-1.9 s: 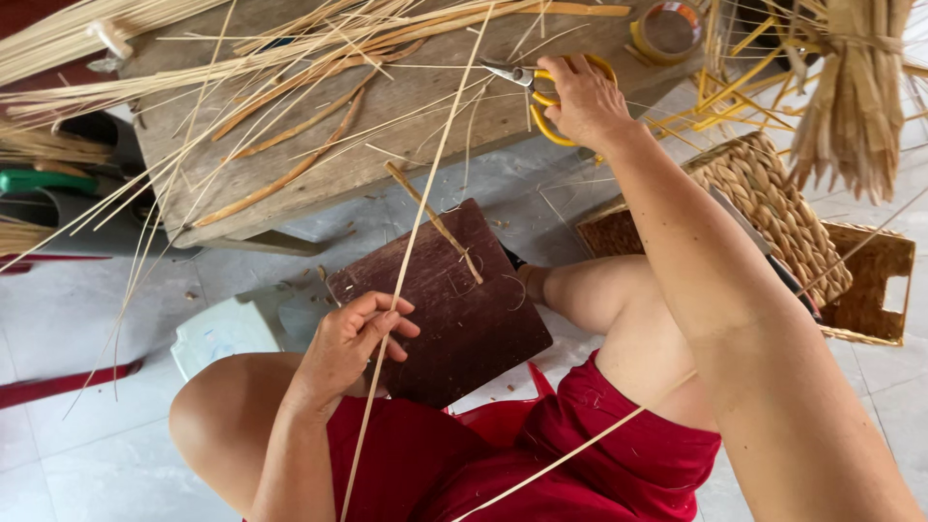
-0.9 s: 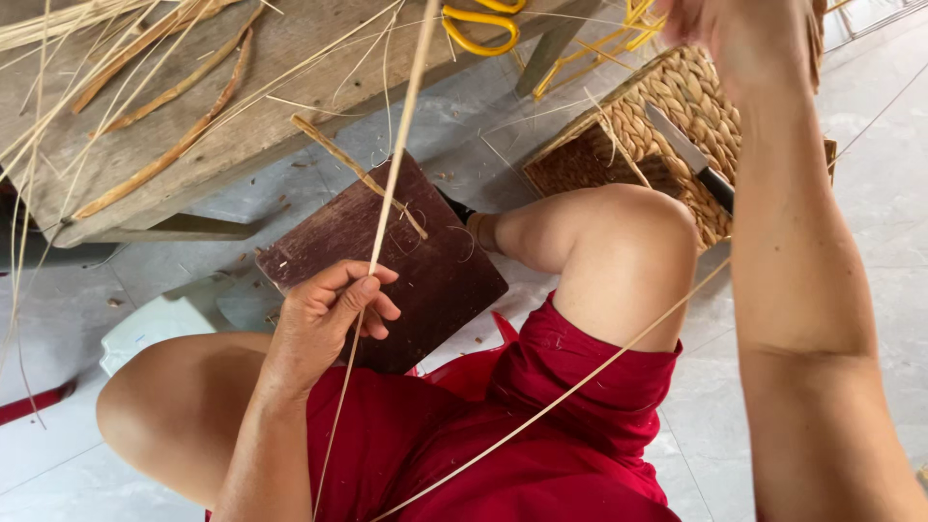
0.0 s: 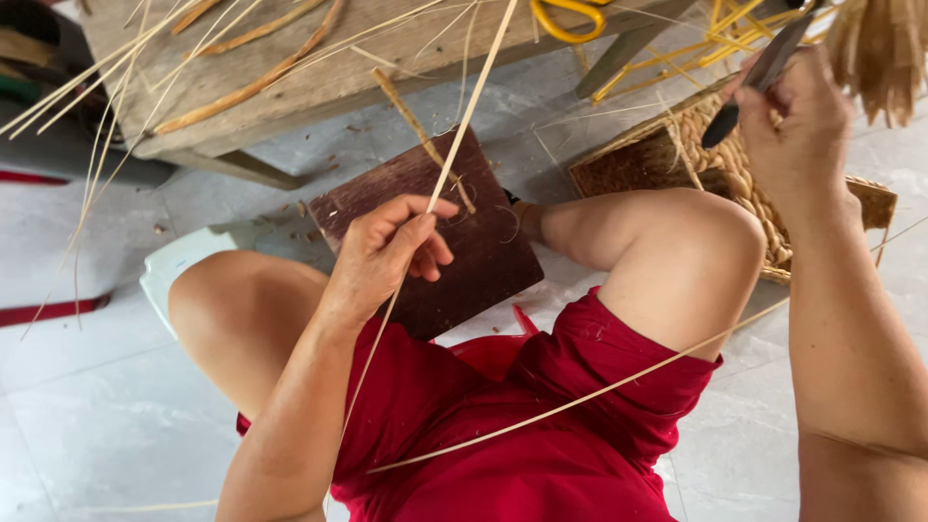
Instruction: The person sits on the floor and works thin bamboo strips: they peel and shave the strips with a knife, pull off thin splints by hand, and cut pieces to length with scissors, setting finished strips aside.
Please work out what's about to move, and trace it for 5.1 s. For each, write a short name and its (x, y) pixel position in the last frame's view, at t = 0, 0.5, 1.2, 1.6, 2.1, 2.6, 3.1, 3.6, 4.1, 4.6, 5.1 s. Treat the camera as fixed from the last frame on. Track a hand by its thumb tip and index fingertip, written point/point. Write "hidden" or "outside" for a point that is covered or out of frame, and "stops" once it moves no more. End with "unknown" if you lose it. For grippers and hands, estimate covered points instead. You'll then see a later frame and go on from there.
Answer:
black-handled knife: (757, 81) (497, 207) (599, 110) (538, 167) (545, 162) (552, 153) (559, 150) (570, 134) (595, 116) (561, 136) (581, 126)
long thin bamboo strip: (432, 206) (442, 213) (466, 224) (460, 218) (463, 217) (463, 217) (464, 218) (465, 217) (471, 217) (458, 218) (466, 213)
left hand: (428, 217)/(448, 215) (439, 225)/(458, 215) (455, 244)/(472, 246) (452, 236)/(469, 233) (452, 238)/(465, 243) (454, 232)/(470, 230) (456, 233)/(470, 235) (455, 235)/(471, 233) (458, 233)/(474, 237) (449, 235)/(465, 234) (457, 228)/(471, 225)
right hand: (747, 94)/(750, 86) (475, 193)/(453, 173) (580, 104)/(570, 78) (519, 161)/(505, 145) (530, 156)/(520, 144) (528, 148)/(518, 137) (544, 143)/(532, 129) (543, 142)/(530, 122) (571, 120)/(562, 99) (529, 143)/(517, 122) (555, 129)/(542, 113)

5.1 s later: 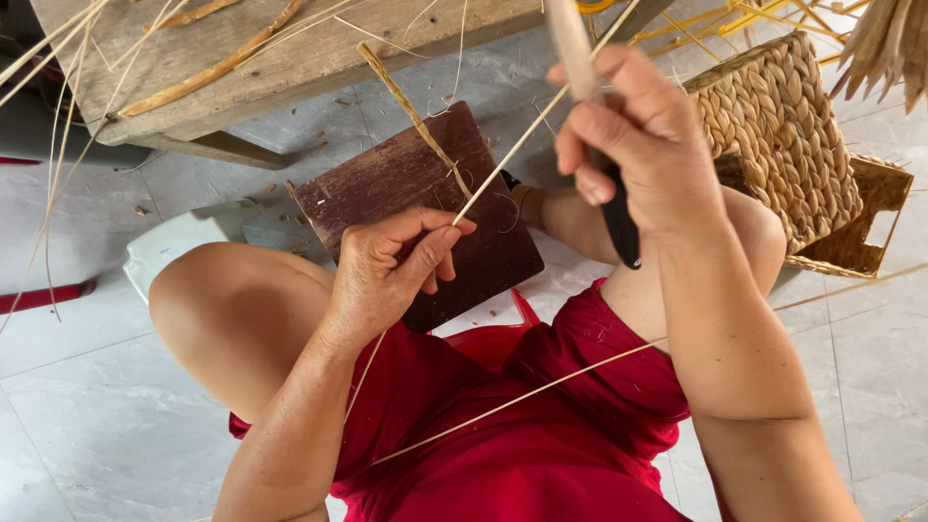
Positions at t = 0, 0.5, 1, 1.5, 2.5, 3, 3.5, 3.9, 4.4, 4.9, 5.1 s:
black-handled knife: (596, 128) (560, 167) (592, 136) (530, 200) (516, 214) (522, 208) (574, 149) (523, 208) (571, 152) (586, 140) (586, 148)
left hand: (455, 228)/(469, 223) (457, 231)/(469, 225) (459, 229)/(473, 223) (459, 230)/(472, 221) (453, 230)/(466, 220) (446, 227)/(460, 215) (445, 229)/(460, 221) (443, 225)/(456, 220) (443, 227)/(458, 229) (439, 228)/(449, 219) (451, 236)/(457, 220)
right hand: (564, 123)/(550, 104) (534, 168)/(517, 138) (558, 134)/(540, 105) (519, 182)/(501, 150) (494, 197)/(479, 175) (496, 196)/(477, 173) (545, 146)/(534, 114) (490, 204)/(470, 173) (540, 147)/(519, 110) (573, 118)/(557, 49) (575, 120)/(558, 52)

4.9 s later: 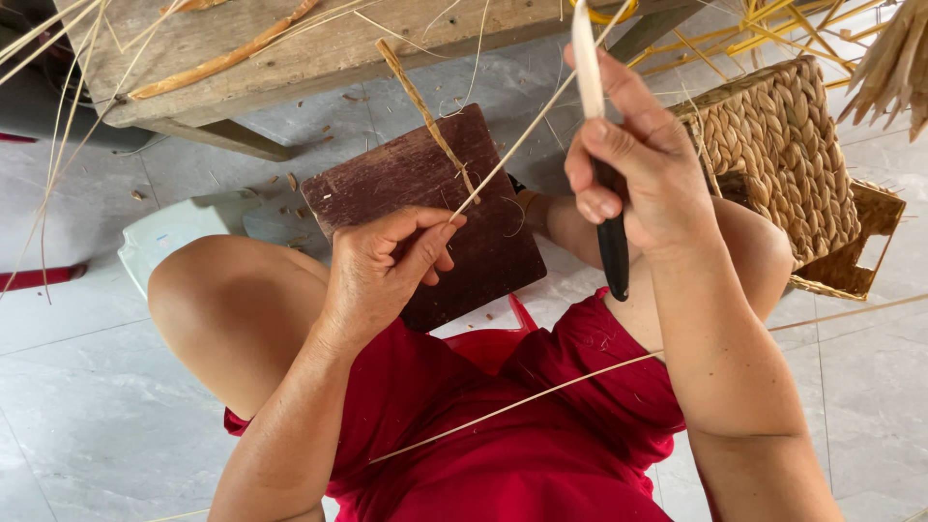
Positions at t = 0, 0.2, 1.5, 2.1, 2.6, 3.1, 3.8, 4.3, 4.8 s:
black-handled knife: (600, 149) (601, 156) (544, 197) (833, 257) (656, 401) (681, 353) (761, 213) (822, 237) (842, 226)
long thin bamboo strip: (464, 206) (473, 216) (457, 184) outside hidden hidden hidden hidden hidden
long thin bamboo strip: (648, 355) (648, 355) (648, 355) (648, 355) (648, 355) (648, 355) (509, 244) (481, 245) (480, 223)
left hand: (449, 228)/(458, 220) (460, 237)/(467, 222) (440, 216)/(460, 208) (93, 138)/(42, 99) (178, 172)/(149, 147) (167, 157)/(122, 113) (417, 369)/(437, 337) (399, 375)/(417, 349) (396, 373)/(414, 350)
right hand: (591, 126)/(576, 58) (593, 128)/(578, 60) (516, 170)/(498, 111) (824, 233)/(823, 205) (680, 354)/(682, 337) (666, 337)/(667, 317) (733, 176)/(747, 180) (803, 195)/(796, 180) (837, 154)/(847, 163)

